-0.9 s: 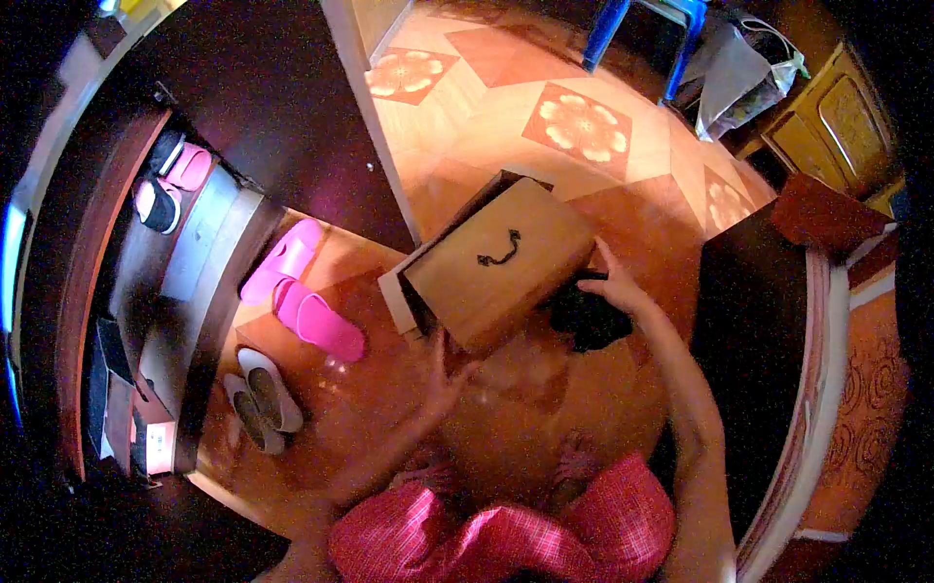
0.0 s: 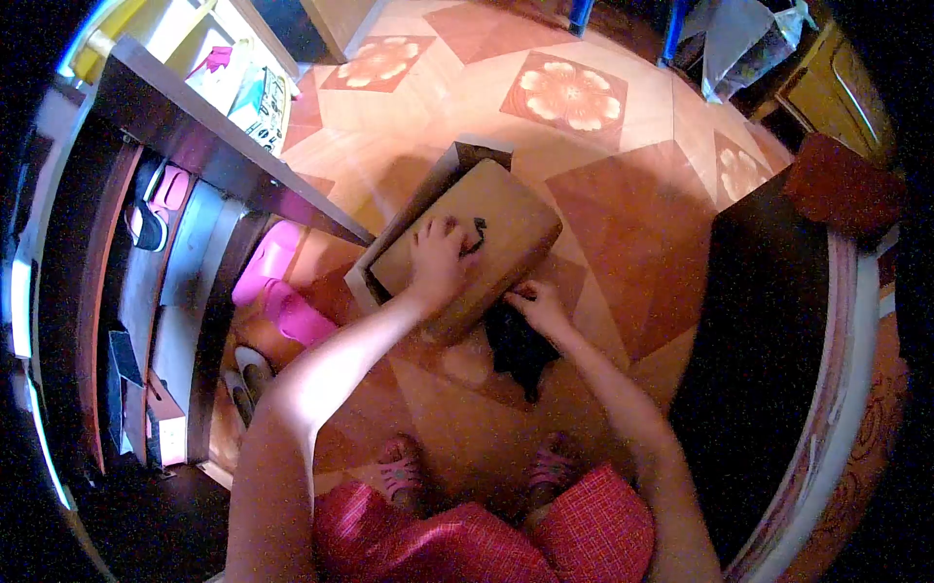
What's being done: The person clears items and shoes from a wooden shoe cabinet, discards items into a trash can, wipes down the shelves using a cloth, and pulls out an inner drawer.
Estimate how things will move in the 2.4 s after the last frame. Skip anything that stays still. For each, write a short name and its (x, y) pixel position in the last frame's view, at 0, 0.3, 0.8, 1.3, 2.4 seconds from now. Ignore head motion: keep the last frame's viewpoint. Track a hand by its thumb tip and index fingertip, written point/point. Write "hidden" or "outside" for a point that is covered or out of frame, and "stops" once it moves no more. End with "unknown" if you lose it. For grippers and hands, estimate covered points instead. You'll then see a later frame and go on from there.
black cloth: (518, 347) (516, 343) (517, 345) (550, 344) (715, 406)
left hand: (471, 259)/(463, 238) (460, 242)/(456, 232) (462, 240)/(455, 232) (439, 226)/(434, 225) unknown
right hand: (507, 297)/(515, 291) (508, 297)/(516, 288) (509, 298)/(517, 291) (553, 306)/(565, 283) unknown

